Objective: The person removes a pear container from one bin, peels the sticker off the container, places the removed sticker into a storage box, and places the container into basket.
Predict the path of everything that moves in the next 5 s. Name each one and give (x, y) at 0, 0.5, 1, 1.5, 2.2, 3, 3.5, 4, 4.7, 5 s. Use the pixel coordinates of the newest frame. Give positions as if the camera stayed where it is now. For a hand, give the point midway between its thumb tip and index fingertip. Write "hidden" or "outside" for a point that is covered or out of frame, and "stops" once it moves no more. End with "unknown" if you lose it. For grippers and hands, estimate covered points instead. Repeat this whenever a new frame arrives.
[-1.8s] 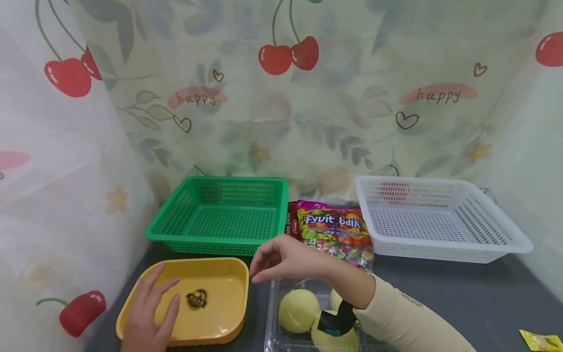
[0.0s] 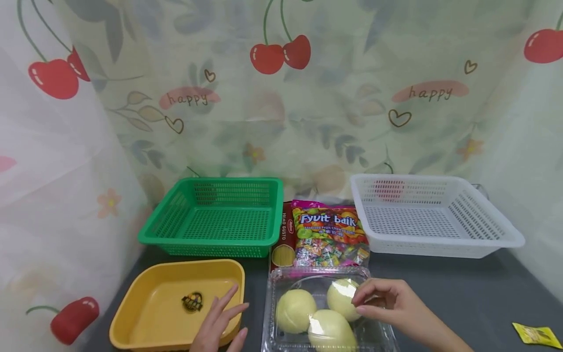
left hand: (251, 311) (262, 319) (267, 316) (272, 321) unknown
right hand: (354, 298) (375, 304) (386, 306) (379, 316) (371, 325) (369, 329) (367, 336) stops

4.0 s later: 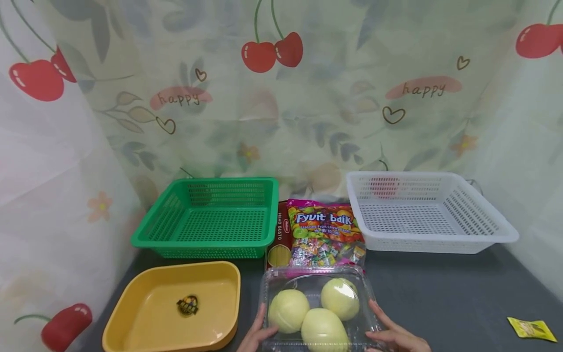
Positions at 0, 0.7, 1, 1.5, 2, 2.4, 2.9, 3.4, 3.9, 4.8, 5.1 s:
clear plastic container of pears: (318, 312) (313, 314) (312, 313) (307, 308) (296, 301) (285, 290) (274, 281) (265, 263) (257, 252) (242, 231) (238, 225)
right hand: (365, 338) (363, 337) (363, 336) (359, 327) (351, 317) (338, 302) (329, 288) (316, 269) (304, 255) (286, 230) (279, 222)

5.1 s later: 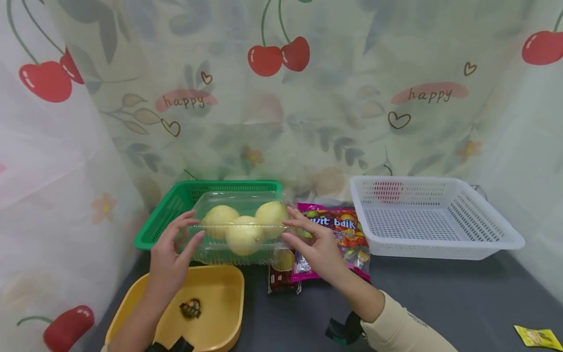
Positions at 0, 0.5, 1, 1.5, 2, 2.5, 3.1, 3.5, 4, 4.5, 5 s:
clear plastic container of pears: (243, 229) (237, 219) (232, 219) (231, 218) (228, 218) (227, 219) (227, 224) (227, 225) (227, 225) (228, 222) (229, 219)
left hand: (204, 226) (202, 213) (199, 210) (199, 208) (197, 207) (199, 207) (200, 209) (200, 210) (200, 215) (200, 214) (203, 220)
right hand: (284, 227) (274, 214) (265, 212) (261, 208) (258, 207) (257, 208) (256, 214) (255, 213) (253, 218) (251, 217) (248, 223)

